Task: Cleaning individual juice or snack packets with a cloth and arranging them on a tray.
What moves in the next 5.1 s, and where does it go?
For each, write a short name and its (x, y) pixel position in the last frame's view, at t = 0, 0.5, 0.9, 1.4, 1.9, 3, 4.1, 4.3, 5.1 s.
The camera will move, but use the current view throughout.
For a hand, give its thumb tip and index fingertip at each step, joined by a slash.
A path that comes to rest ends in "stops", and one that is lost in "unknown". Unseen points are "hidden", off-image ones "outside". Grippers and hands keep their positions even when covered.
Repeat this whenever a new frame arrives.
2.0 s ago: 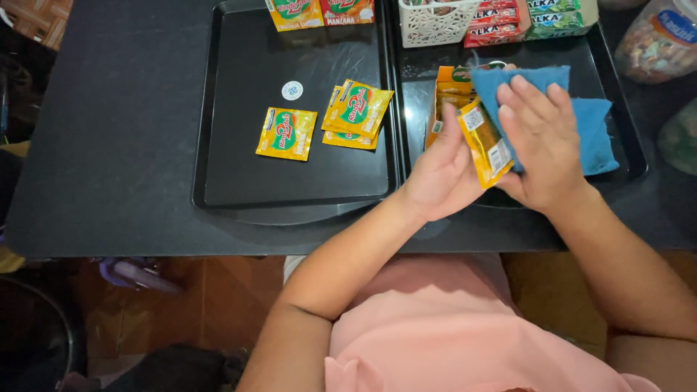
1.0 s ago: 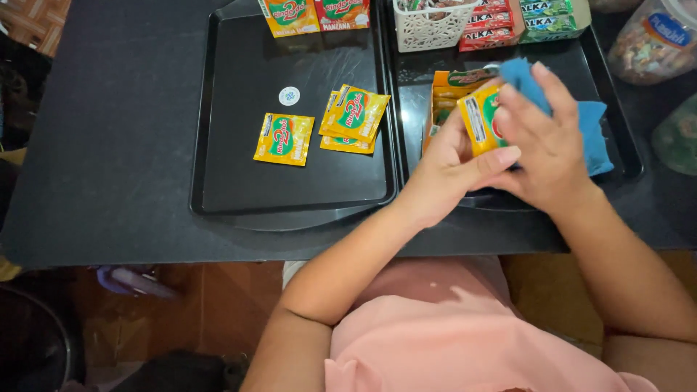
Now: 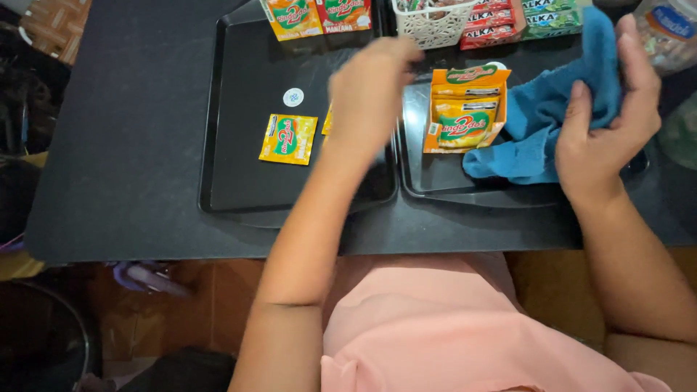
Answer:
blue cloth: (544, 114) (537, 116) (537, 112) (571, 118) (549, 115) (575, 108) (558, 114) (549, 115) (535, 111)
yellow juice packet: (351, 106) (350, 103) (357, 109) (491, 110) (502, 62) (474, 93) (528, 79) (495, 72) (483, 86)
left hand: (402, 82)/(416, 63) (360, 127)/(373, 105) (344, 108)/(360, 101) (485, 94)/(493, 73) (413, 94)/(502, 60) (469, 100)/(457, 106) (487, 110)/(516, 67) (454, 83)/(491, 38) (432, 107)/(484, 64)
right hand: (586, 80)/(626, 38) (580, 78)/(595, 36) (575, 75)/(586, 36) (526, 128)/(538, 73) (463, 208)/(464, 121) (622, 87)/(657, 77) (518, 116)/(602, 64) (575, 82)/(653, 30) (522, 114)/(566, 36)

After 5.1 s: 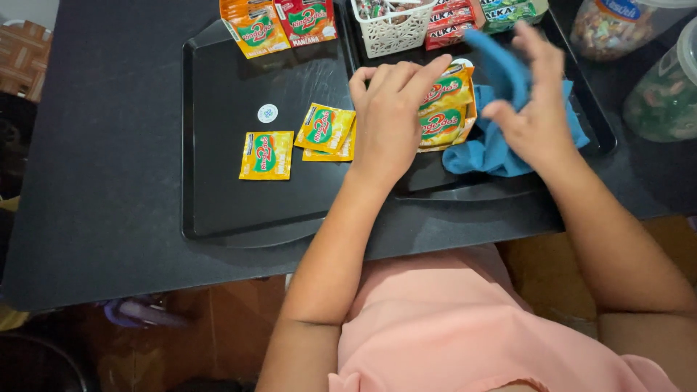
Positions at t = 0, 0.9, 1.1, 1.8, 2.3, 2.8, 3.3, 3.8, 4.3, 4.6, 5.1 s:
blue cloth: (503, 103) (542, 117) (542, 117) (517, 106) (539, 81) (554, 105) (511, 82) (551, 79) (547, 104) (513, 80) (521, 95)
yellow juice packet: (325, 127) (325, 127) (325, 127) (342, 124) (390, 64) (466, 96) (471, 102) (448, 95) (462, 104) (477, 102) (441, 80)
left hand: (403, 110)/(447, 64) (433, 122)/(448, 76) (421, 116)/(437, 78) (331, 136)/(329, 107) (376, 80)/(380, 53) (412, 100)/(487, 68) (467, 109)/(492, 80) (453, 97)/(451, 81) (472, 117)/(477, 63) (490, 124)/(486, 58) (419, 78)/(442, 46)
right hand: (490, 109)/(521, 29) (454, 152)/(457, 92) (455, 149)/(456, 95) (553, 51)/(547, 18) (596, 51)/(628, 12) (474, 169)/(486, 64) (487, 142)/(504, 75) (577, 109)/(601, 45) (477, 155)/(487, 66) (500, 142)/(515, 45) (544, 99)/(591, 10)

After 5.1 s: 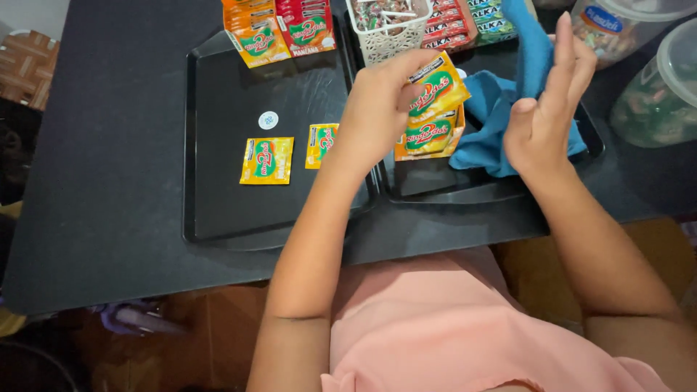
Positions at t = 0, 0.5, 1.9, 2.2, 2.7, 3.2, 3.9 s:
blue cloth: (509, 103) (499, 107) (514, 103) (495, 88) (540, 113) (532, 108) (538, 93)
yellow juice packet: (323, 146) (323, 146) (365, 68) (452, 110) (462, 131) (486, 117) (448, 99)
left hand: (413, 87)/(434, 57) (387, 106)/(418, 83) (359, 88)/(359, 66) (462, 103)/(455, 78) (408, 105)/(479, 65) (485, 118)/(481, 73) (436, 98)/(431, 99)
right hand: (529, 107)/(571, 25) (520, 108)/(550, 30) (560, 85)/(592, 20) (492, 139)/(515, 68) (468, 187)/(474, 85) (506, 136)/(501, 94) (564, 90)/(565, 99)

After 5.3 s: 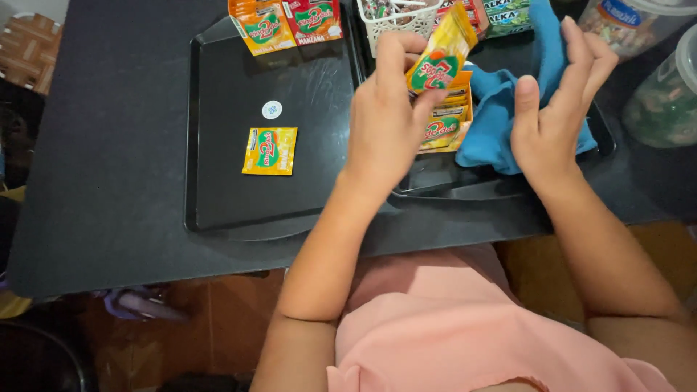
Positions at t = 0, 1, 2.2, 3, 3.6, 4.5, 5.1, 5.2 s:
blue cloth: (512, 107) (516, 106) (542, 112) (555, 117) (515, 112) (533, 108) (543, 108) (556, 88)
yellow juice packet: (441, 54) (453, 77) hidden hidden hidden hidden hidden hidden
yellow juice packet: (269, 150) (269, 150) (269, 150) (269, 150) (246, 168) (471, 43) (481, 118) (527, 102)
left hand: (442, 95)/(422, 50) (439, 66)/(450, 37) (423, 120)/(447, 96) (337, 121)/(317, 62) (289, 157)/(281, 126) (435, 84)/(486, 66) (436, 119)/(504, 80) (474, 147)/(541, 74)
right hand: (529, 83)/(570, 23) (534, 80)/(557, 29) (472, 120)/(470, 73) (499, 111)/(490, 65) (545, 82)/(542, 96) (458, 181)/(460, 90) (475, 159)/(507, 75) (499, 142)/(538, 77)

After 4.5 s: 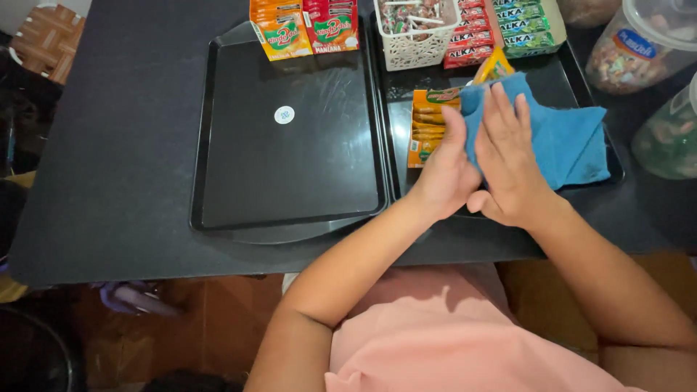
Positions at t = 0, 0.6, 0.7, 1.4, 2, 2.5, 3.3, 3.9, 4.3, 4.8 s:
blue cloth: (550, 136) (557, 137) (570, 116) (512, 170) (536, 141) (546, 133) (504, 140) stops
orange packet display box: (432, 125) (432, 125) (432, 125) (432, 125) (432, 125) (432, 125) (432, 125) (447, 132) (446, 133) (446, 124)
yellow juice packet: (492, 68) (498, 142) (545, 130) (535, 126) (500, 87) (473, 108) (487, 82) (457, 96) (452, 104) (445, 119)
left hand: (452, 103)/(504, 89) (451, 139)/(521, 105) (490, 171)/(560, 103) (508, 142)/(499, 131) (428, 110)/(503, 90) (476, 127)/(507, 93) (464, 104)/(464, 56) (426, 158)/(414, 126) (412, 149)/(414, 136) (415, 151)/(433, 104)
right hand: (470, 202)/(478, 112) (487, 180)/(525, 100) (510, 164)/(554, 103) (571, 143)/(579, 141) (467, 218)/(458, 135) (482, 208)/(488, 109) (490, 107)/(498, 86) (477, 104)/(483, 91) (475, 112)/(476, 89) (465, 114)/(459, 114)

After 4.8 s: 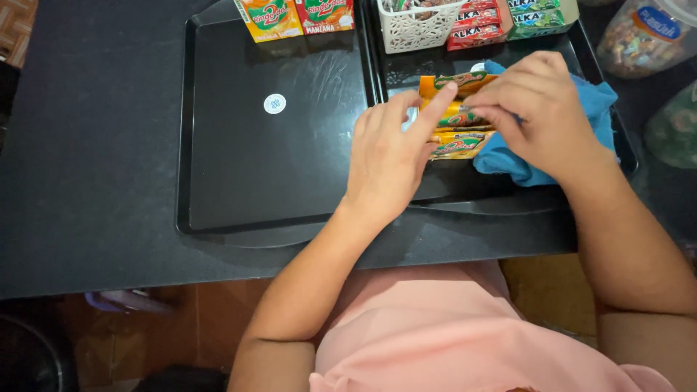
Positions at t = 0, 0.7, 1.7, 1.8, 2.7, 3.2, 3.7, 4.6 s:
orange packet display box: (457, 118) (449, 117) (453, 117) (453, 117) (453, 114) (457, 108) (474, 110) (461, 93)
left hand: (421, 145)/(444, 95) (419, 146)/(433, 121) (425, 139)/(437, 120) (428, 137)/(436, 120) (432, 141)/(434, 109) (445, 134)/(407, 69) (454, 132)/(421, 66) (428, 127)/(385, 62)
right hand: (477, 105)/(470, 106) (470, 133)/(456, 113) (483, 117)/(470, 103) (475, 119)/(467, 106) (487, 117)/(463, 105) (474, 145)/(469, 80) (499, 120)/(463, 94) (472, 160)/(473, 67)

